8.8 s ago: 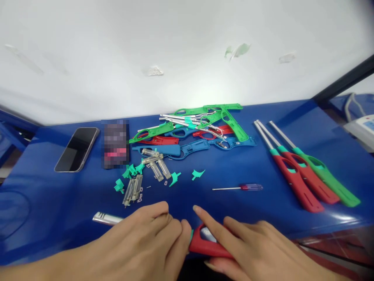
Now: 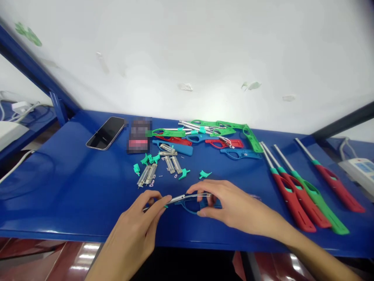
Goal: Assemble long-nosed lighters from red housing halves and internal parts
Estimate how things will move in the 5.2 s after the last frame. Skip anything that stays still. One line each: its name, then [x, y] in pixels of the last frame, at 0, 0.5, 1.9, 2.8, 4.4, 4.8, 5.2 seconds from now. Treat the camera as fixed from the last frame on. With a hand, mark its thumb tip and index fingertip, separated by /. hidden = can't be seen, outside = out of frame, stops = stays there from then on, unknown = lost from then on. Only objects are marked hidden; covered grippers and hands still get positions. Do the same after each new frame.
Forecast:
left hand: [159, 208]/[172, 197] [158, 206]/[173, 197] [165, 199]/[177, 195] [192, 195]/[195, 198] [161, 210]/[179, 198] [163, 207]/[183, 192] [180, 199]/[190, 187]
right hand: [198, 213]/[187, 195] [204, 205]/[194, 197] [205, 203]/[201, 191] [205, 207]/[202, 204] unknown

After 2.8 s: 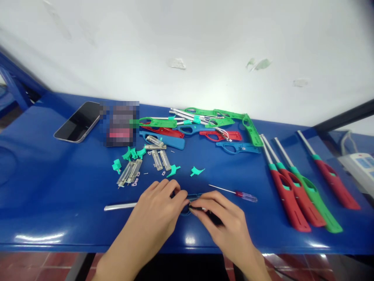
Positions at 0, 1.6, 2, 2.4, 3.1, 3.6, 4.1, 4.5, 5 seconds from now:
blue lighter housing half: [193, 202] [186, 207] [182, 206] [184, 204] [185, 205] [186, 205] stops
left hand: [181, 196]/[185, 198] [145, 212]/[167, 198] [147, 210]/[170, 194] [166, 201]/[178, 188] [165, 201]/[173, 202] [164, 203]/[177, 200] [165, 203]/[176, 202] [161, 204]/[179, 202] [160, 204]/[181, 201]

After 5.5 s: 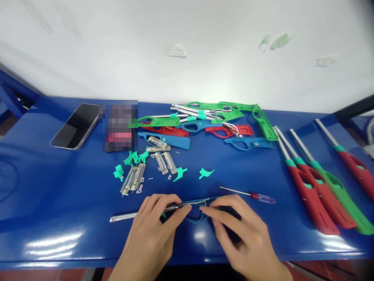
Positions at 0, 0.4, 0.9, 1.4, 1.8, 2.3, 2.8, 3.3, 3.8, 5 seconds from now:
right hand: [219, 218]/[202, 210] [222, 220]/[202, 214] [217, 215]/[206, 209] [218, 210]/[211, 211] [219, 211]/[210, 214] [219, 212]/[210, 216] [215, 212]/[208, 212] [203, 212]/[195, 204] [202, 207]/[195, 205] [200, 213]/[194, 204]

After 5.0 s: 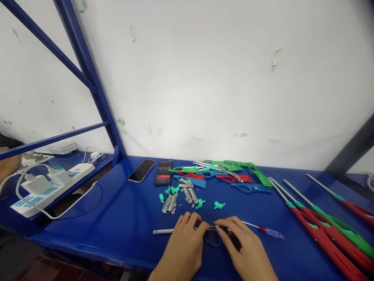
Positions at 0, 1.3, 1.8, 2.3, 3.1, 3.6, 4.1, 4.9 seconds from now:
left hand: [194, 232]/[208, 229] [196, 229]/[209, 230] [195, 228]/[208, 230] [195, 228]/[208, 231] [195, 227]/[208, 231] [198, 226]/[210, 229] stops
right hand: [218, 226]/[213, 223] [220, 227]/[214, 224] [220, 229]/[212, 226] [219, 228]/[212, 226] [220, 228]/[212, 227] [225, 224]/[219, 217] [229, 225]/[223, 220] [230, 227]/[223, 223]

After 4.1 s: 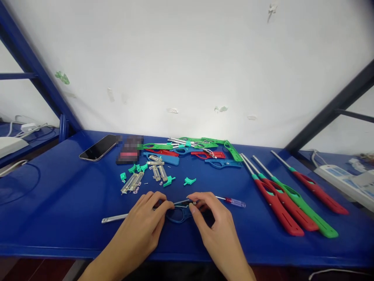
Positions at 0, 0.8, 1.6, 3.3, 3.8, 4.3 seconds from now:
left hand: [161, 209]/[174, 211] [162, 208]/[173, 209] [172, 215]/[178, 212] [173, 218]/[175, 216] [173, 217]/[176, 216] [171, 215]/[178, 212]

